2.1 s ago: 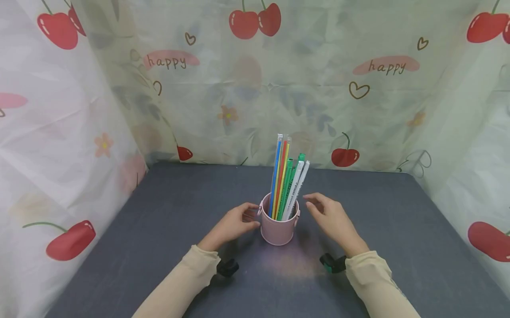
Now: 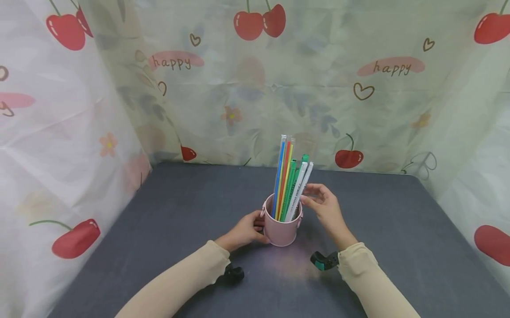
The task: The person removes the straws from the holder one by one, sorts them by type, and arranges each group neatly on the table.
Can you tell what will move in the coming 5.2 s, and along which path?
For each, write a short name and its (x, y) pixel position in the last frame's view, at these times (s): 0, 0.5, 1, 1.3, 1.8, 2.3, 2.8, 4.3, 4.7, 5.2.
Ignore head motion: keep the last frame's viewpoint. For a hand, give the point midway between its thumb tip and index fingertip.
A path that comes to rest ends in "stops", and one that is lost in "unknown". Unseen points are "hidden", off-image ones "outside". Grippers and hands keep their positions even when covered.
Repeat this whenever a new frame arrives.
white paper-wrapped straw: (299, 195) (299, 195) (299, 195) (299, 195) (300, 195) (303, 193) (307, 188) (326, 173) (336, 169) (338, 174)
right hand: (301, 191) (300, 190) (300, 189) (300, 190) (301, 190) (304, 186) (309, 180) (331, 165) (342, 160) (345, 160)

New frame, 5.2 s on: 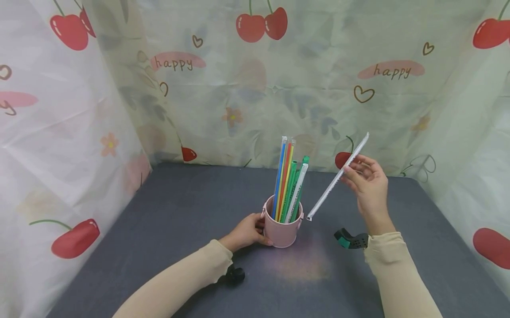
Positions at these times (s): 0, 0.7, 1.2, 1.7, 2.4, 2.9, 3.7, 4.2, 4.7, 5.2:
white paper-wrapped straw: (339, 176) (329, 189) (321, 199) (316, 206) (313, 217) (312, 221) (310, 226) stops
right hand: (346, 162) (334, 172) (323, 180) (318, 186) (313, 196) (311, 201) (308, 208) stops

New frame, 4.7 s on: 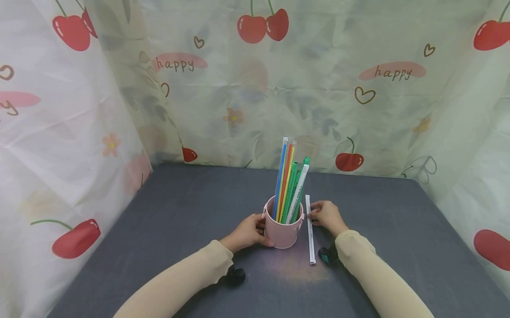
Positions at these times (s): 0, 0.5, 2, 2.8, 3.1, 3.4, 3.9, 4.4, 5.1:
right hand: (307, 210) (307, 210) (307, 210) (308, 209) (308, 209) (308, 209) (309, 208) (309, 201) (310, 185)

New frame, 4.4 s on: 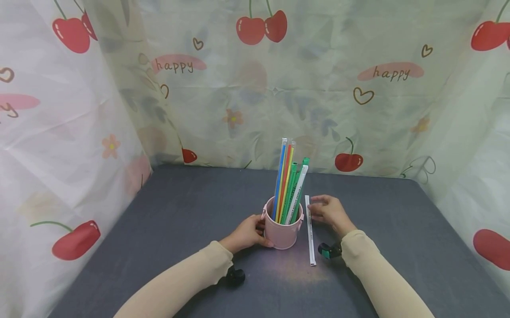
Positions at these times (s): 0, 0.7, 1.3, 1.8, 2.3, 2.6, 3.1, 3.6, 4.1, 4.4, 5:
right hand: (309, 201) (309, 185) (306, 179) (302, 182) (297, 184) (295, 185) (292, 186) stops

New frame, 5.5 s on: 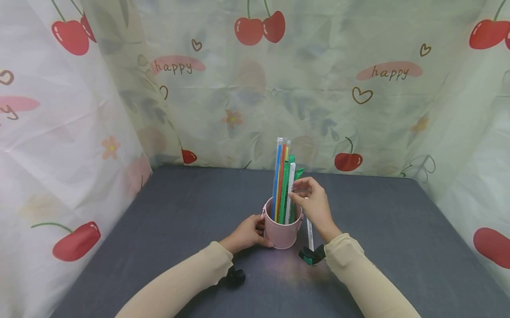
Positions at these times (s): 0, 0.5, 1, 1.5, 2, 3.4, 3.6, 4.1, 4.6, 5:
white paper-wrapped straw: (289, 197) (289, 197) (290, 196) (293, 194) (295, 193) (285, 195) (287, 194) (295, 189) (302, 185) (306, 182)
right hand: (291, 188) (291, 188) (292, 187) (295, 184) (298, 183) (287, 185) (290, 184) (298, 179) (306, 174) (311, 171)

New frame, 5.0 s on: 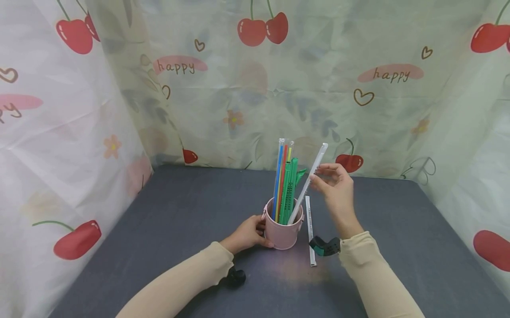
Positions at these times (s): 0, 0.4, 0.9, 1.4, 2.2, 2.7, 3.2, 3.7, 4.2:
white paper-wrapped straw: (308, 183) (312, 181) (321, 176) (331, 171) (342, 181) (336, 194) (329, 205) (325, 215) (321, 220)
right hand: (312, 171) (317, 168) (328, 163) (338, 158) (347, 165) (339, 176) (331, 184) (324, 193) (320, 198)

